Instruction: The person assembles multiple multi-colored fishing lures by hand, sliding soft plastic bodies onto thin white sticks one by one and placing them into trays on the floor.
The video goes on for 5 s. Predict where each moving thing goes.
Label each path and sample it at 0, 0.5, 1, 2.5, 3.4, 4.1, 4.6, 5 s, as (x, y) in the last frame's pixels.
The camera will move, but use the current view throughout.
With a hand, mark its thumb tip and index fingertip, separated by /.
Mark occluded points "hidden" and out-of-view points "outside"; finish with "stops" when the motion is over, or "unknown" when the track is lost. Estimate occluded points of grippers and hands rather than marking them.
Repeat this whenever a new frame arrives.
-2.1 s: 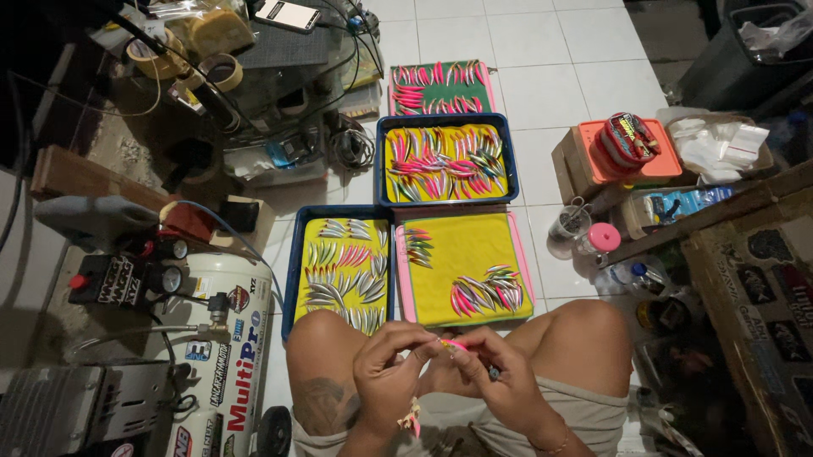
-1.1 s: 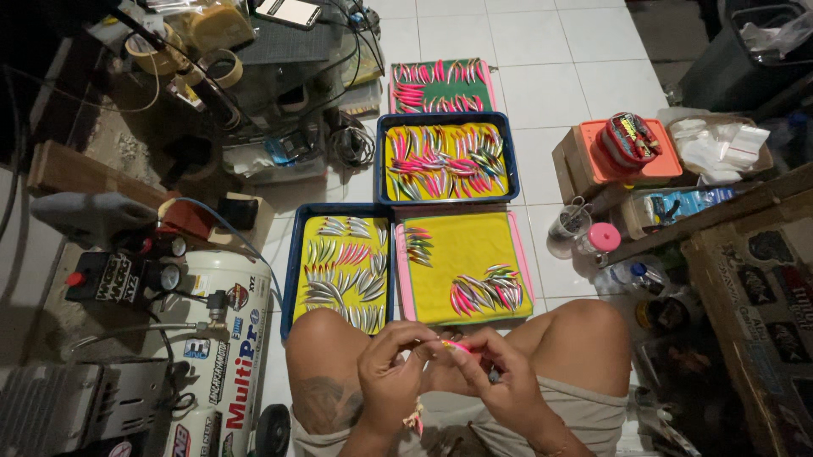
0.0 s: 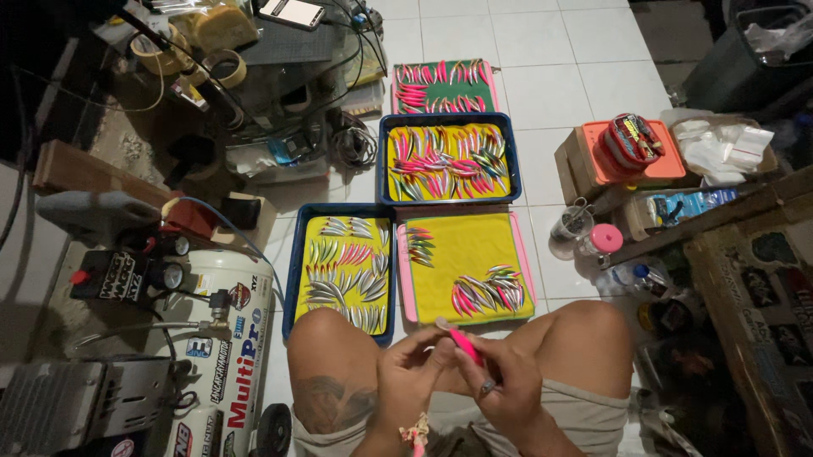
pink and silver fishing lure: (464, 344) hidden hidden hidden hidden (267, 104) (258, 85) (262, 87)
slim metal craft knife: (488, 385) (494, 376) (514, 358) (505, 348) (508, 297) hidden hidden hidden
wad of pink-stained masking tape: (415, 434) (445, 446) (442, 449) (432, 448) (417, 422) (275, 151) (278, 126) (313, 181)
left hand: (451, 343)/(454, 332) (453, 346)/(463, 352) (458, 351)/(464, 345) (459, 349)/(464, 348) (443, 335)/(447, 339) (271, 112)/(264, 108) (267, 99)/(252, 102) (299, 124)/(312, 145)
right hand: (459, 356)/(469, 338) (476, 362)/(470, 359) (470, 337)/(465, 335) (464, 333)/(458, 334) (504, 263)/(500, 280) (441, 308)/(440, 310) (441, 310)/(436, 311) (455, 301)/(459, 297)

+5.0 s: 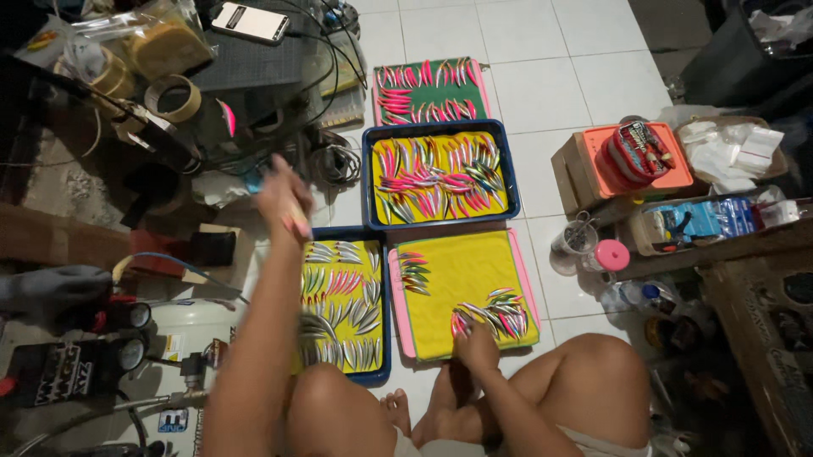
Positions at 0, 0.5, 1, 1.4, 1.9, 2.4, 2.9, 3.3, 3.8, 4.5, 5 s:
pink and silver fishing lure: hidden hidden (448, 335) (471, 414) outside outside outside outside outside outside outside
slim metal craft knife: hidden hidden hidden (514, 439) outside outside (539, 447) (533, 444) hidden hidden hidden
wad of pink-stained masking tape: (296, 221) (357, 412) (387, 406) outside outside outside outside outside outside outside outside
left hand: (275, 157)/(293, 180) (370, 326)/(374, 360) (399, 338)/(383, 337) (468, 401)/(478, 394) outside outside/(503, 452) outside outside (466, 443)/outside (478, 455)/outside outside
right hand: (460, 333)/(464, 326) (464, 339)/(464, 332) (452, 345)/(464, 350) (470, 435)/(482, 423) outside outside/(514, 446) (518, 442)/(517, 448) outside (521, 446)/(497, 440) (509, 452)/(499, 446) (507, 447)/(506, 452)

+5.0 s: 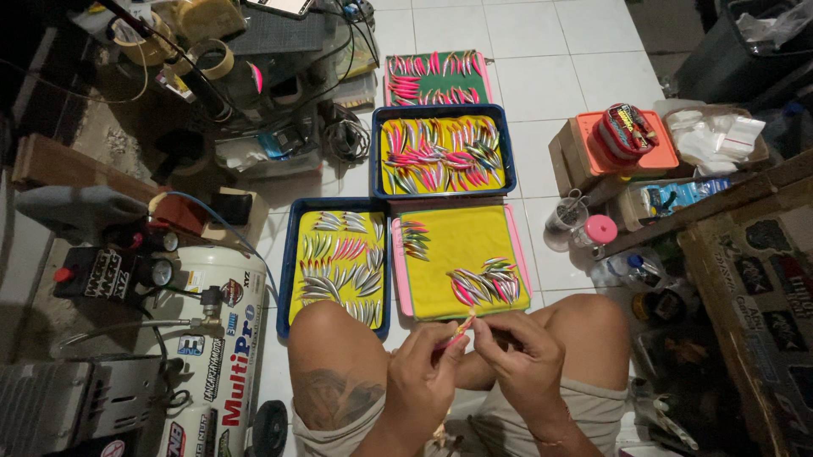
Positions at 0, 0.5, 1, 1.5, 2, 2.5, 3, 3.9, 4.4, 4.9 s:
pink and silver fishing lure: (457, 335) (441, 340) (430, 333) (421, 318) (427, 307) (430, 315) (430, 310) (435, 324) (452, 320) (453, 352)
slim metal craft knife: hidden hidden hidden (497, 339) (508, 332) (501, 340) (500, 337) (505, 332) (515, 324) (546, 308)
wad of pink-stained masking tape: (415, 431) (422, 428) (415, 421) (409, 412) (400, 408) (402, 408) (399, 405) (402, 404) (412, 424) (418, 437)
left hand: (463, 341)/(458, 331) (460, 335)/(455, 330) (453, 330)/(444, 331) (444, 320)/(445, 320) (439, 317)/(435, 286) (448, 326)/(448, 303) (446, 322)/(444, 293) (450, 328)/(449, 326) (451, 327)/(459, 312) (473, 347)/(479, 340)
right hand: (477, 323)/(476, 327) (473, 327)/(473, 302) (472, 328)/(464, 318) (455, 334)/(458, 340) (485, 319)/(453, 337) (455, 338)/(453, 342) (459, 334)/(450, 334) (461, 330)/(462, 333) (480, 308)/(474, 305) (522, 281)/(517, 292)

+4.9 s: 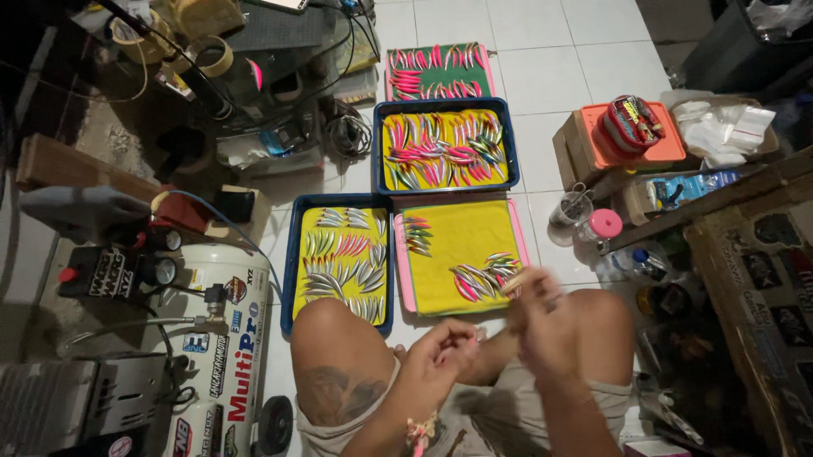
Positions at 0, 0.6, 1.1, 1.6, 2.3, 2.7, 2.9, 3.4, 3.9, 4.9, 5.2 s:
pink and silver fishing lure: (455, 349) (440, 346) (428, 344) hidden hidden (451, 334) (452, 330) (458, 323) (467, 316) (448, 332) (458, 340)
slim metal craft knife: (549, 305) (529, 373) (516, 352) (504, 335) (519, 322) (477, 369) (476, 372) (474, 368) (481, 359) (480, 376) (491, 385)
wad of pink-stained masking tape: (420, 434) (414, 412) (406, 399) (430, 434) (414, 416) (415, 414) (419, 406) (433, 399) (437, 409) (397, 396) (382, 394)
left hand: (475, 344)/(481, 337) (459, 325)/(464, 316) (437, 309)/(438, 306) (458, 339)/(461, 344) (434, 315)/(454, 314) (442, 317)/(446, 313) (432, 314)/(442, 319) (436, 310)/(439, 307) (431, 319)/(437, 316) (429, 315)/(442, 317) (401, 301)/(414, 306)
right hand: (525, 277)/(519, 289) (499, 338)/(492, 335) (461, 399)/(452, 402) (458, 325)/(457, 324) (494, 297)/(485, 305) (446, 342)/(445, 325) (450, 344)/(450, 320) (456, 334)/(456, 312) (465, 329)/(465, 304) (449, 347)/(444, 321) (459, 350)/(465, 329)

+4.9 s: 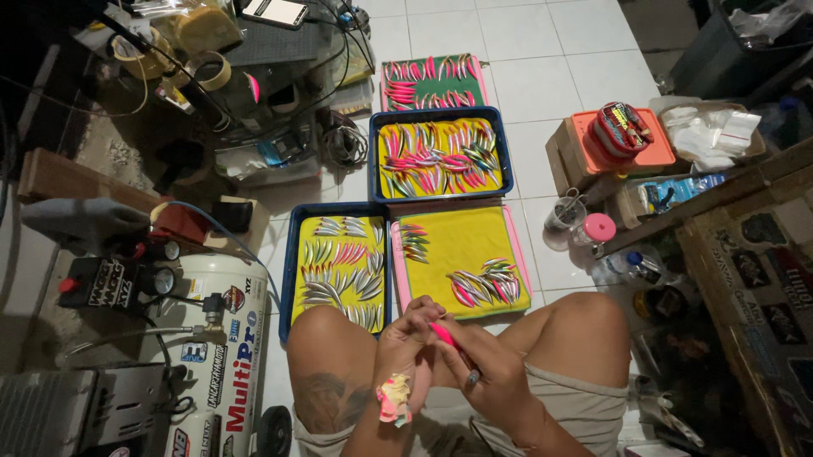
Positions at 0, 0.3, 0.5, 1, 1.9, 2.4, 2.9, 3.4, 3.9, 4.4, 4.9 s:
pink and silver fishing lure: (442, 334) (452, 341) (449, 339) (442, 335) (449, 341) (449, 337) (449, 333) (447, 361) (437, 339) (452, 337) (452, 369)
slim metal craft knife: (474, 376) (485, 384) (479, 377) (500, 358) (535, 327) (497, 318) (483, 334) (524, 324) (519, 323) (516, 322) (503, 325)
wad of pink-stained masking tape: (394, 399) (378, 396) (408, 415) (419, 409) (494, 326) (487, 329) (480, 332) (473, 335) (499, 306) (480, 326) (463, 340)
left hand: (424, 317)/(437, 320) (396, 304)/(409, 309) (448, 322)/(459, 319) (437, 297)/(451, 301) (445, 318)/(459, 314) (456, 338)/(452, 339) (460, 341)/(457, 341) (451, 338)/(453, 334) (449, 343)/(448, 329) (456, 340)/(458, 334) (455, 347)/(454, 349)
right hand: (443, 348)/(438, 322) (453, 351)/(458, 330) (456, 346)/(455, 329) (412, 409)/(401, 379) (505, 318)/(495, 321) (464, 308)/(463, 312) (460, 320)/(456, 308) (491, 311)/(486, 326) (502, 290)/(494, 289) (491, 307)/(485, 316) (469, 324)/(459, 323)

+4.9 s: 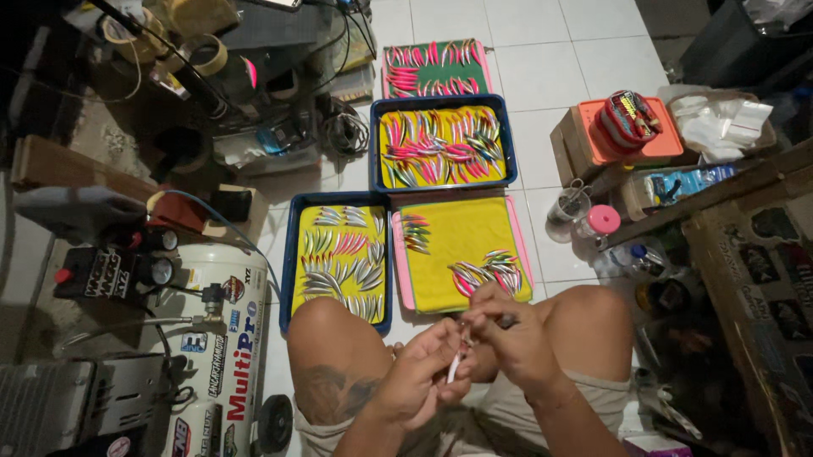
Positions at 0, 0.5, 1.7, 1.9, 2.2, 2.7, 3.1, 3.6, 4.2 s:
pink and silver fishing lure: (455, 364) (456, 370) hidden hidden hidden (425, 327) (451, 305) (458, 308) (451, 312)
wad of pink-stained masking tape: (466, 335) hidden (637, 298) (659, 314) hidden hidden hidden hidden hidden
left hand: (458, 343)/(457, 344) (460, 342)/(459, 345) (415, 297)/(415, 301) (419, 304)/(416, 309) (408, 299)/(416, 303) (414, 300)/(426, 311) (429, 306)/(430, 307) (438, 306)/(438, 307) (421, 306)/(421, 304)
right hand: (472, 320)/(462, 318) (470, 323)/(465, 321) (646, 304)/(650, 299) (664, 321)/(667, 317) (682, 343)/(679, 335) (664, 361)/(667, 367) (663, 377)/(661, 368) (682, 340)/(680, 340) (479, 330)/(458, 309)

